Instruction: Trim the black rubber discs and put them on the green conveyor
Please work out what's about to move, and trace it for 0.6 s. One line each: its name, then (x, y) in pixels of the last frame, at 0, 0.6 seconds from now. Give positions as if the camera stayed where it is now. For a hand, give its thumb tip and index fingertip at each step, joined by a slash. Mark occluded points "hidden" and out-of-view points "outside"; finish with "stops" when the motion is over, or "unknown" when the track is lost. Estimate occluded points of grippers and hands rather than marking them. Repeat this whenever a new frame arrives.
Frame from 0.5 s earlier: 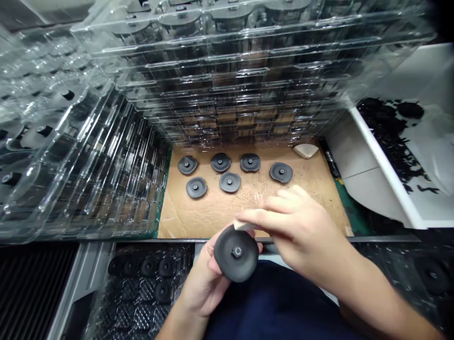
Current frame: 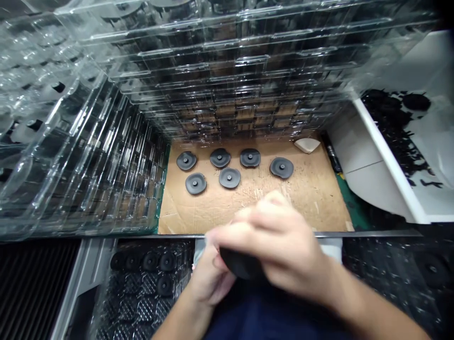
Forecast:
black rubber disc: (233, 241) (228, 230)
right hand: (248, 235)/(221, 238) (272, 202)/(260, 197)

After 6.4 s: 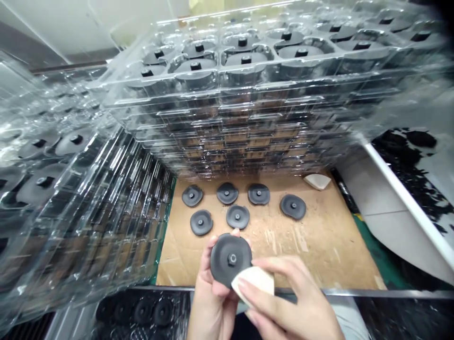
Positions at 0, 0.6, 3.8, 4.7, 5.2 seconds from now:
black rubber disc: (231, 260) (243, 256) hidden hidden (282, 320)
white wedge-shaped pad: (254, 283) (268, 247) (280, 242) (263, 286) (272, 276)
left hand: (224, 278)/(216, 239) (236, 287)/(226, 239) unknown
right hand: (259, 286)/(241, 267) (269, 280)/(253, 267) (284, 244)/(273, 233) (291, 297)/(268, 294) (294, 327)/(255, 321)

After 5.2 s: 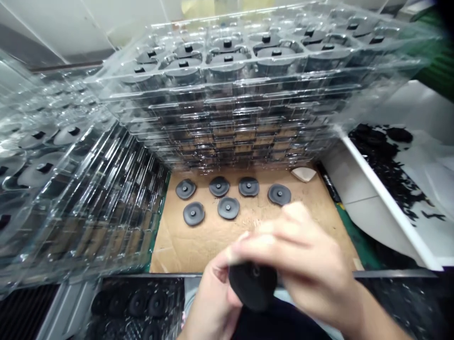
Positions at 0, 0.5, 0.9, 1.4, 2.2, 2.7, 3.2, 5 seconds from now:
black rubber disc: (253, 281) (246, 261) (241, 249) (231, 263) (241, 264) (249, 278) (241, 262) (240, 254)
white wedge-shaped pad: (250, 251) (258, 249) (263, 249) (231, 238) (248, 250) (259, 257) (243, 232) (250, 282)
right hand: (252, 271)/(226, 275) (255, 248)/(229, 249) (263, 247)/(255, 243) (253, 261)/(231, 248) (268, 256)/(256, 251) (272, 258)/(241, 259) (266, 250)/(242, 233) (256, 280)/(232, 272)

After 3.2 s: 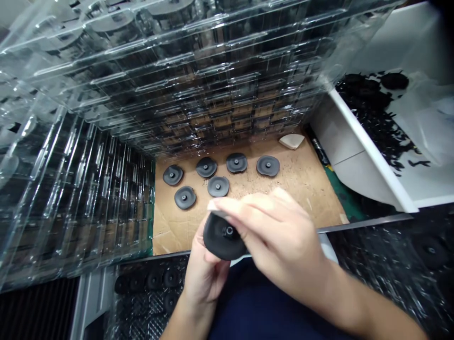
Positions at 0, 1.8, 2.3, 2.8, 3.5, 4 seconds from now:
black rubber disc: (226, 235) (222, 229) (242, 240) (243, 250) (239, 236) (229, 225)
white wedge-shaped pad: (216, 208) (228, 253) (246, 219) (227, 217) hidden hidden
left hand: (230, 240)/(223, 205) (238, 240)/(222, 206) (245, 239)/(238, 209) (241, 243)/(248, 230) (231, 245)/(241, 213) (224, 225)/(232, 209)
right hand: (240, 221)/(215, 210) (232, 251)/(211, 247) (269, 225)/(244, 221) (252, 222)/(227, 228) (264, 232)/(233, 240) (252, 227)/(223, 232)

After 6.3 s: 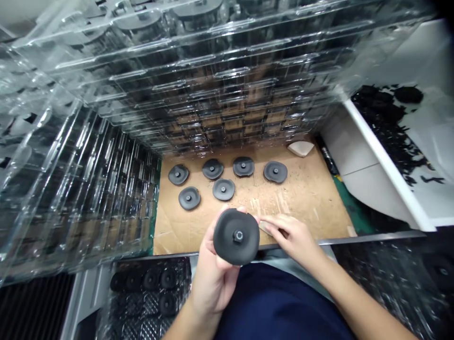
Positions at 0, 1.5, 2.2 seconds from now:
black rubber disc: (237, 237) hidden (240, 262)
white wedge-shaped pad: (265, 227) hidden (247, 216)
right hand: (270, 221)/(262, 216) (256, 247)/(237, 252) (268, 217)/(257, 215)

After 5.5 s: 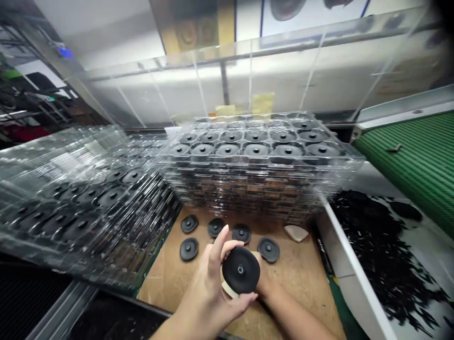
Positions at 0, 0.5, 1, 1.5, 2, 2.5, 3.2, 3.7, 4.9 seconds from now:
black rubber disc: (240, 270) (211, 299) (189, 292) (188, 281) (186, 261) (191, 265) (198, 275) (196, 286) (213, 290)
white wedge-shaped pad: (229, 289) (229, 289) (229, 289) (229, 289) (231, 283) (219, 279) (227, 302) (232, 297) (210, 307)
left hand: (243, 290)/(221, 230) (210, 322)/(193, 266) (182, 311)/(172, 270) (177, 298)/(187, 263) (174, 261)/(184, 249) (177, 267)/(190, 250) (185, 281)/(201, 255) (187, 299)/(201, 263) (217, 296)/(220, 270)

